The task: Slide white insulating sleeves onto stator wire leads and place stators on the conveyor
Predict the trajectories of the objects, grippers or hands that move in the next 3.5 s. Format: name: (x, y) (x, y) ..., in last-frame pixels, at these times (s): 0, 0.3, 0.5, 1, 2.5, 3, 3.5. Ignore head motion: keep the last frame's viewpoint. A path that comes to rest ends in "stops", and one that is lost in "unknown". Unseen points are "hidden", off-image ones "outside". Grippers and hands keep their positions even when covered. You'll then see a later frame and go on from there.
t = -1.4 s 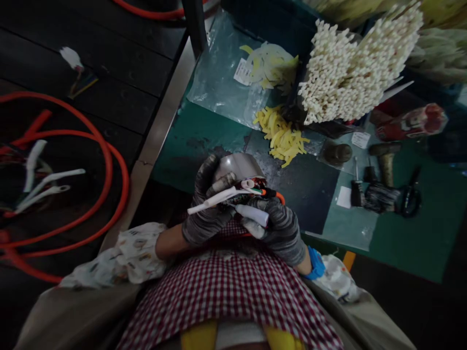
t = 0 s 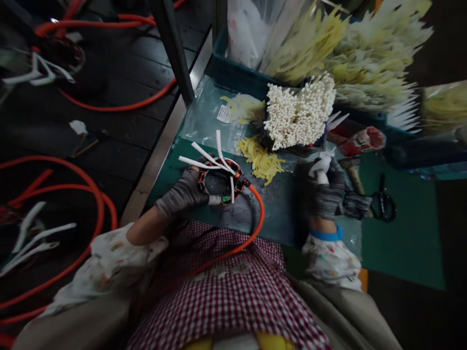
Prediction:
stator with orange cable and white-sleeved leads: hidden hidden (221, 177) (223, 174) hidden (39, 203) (39, 203)

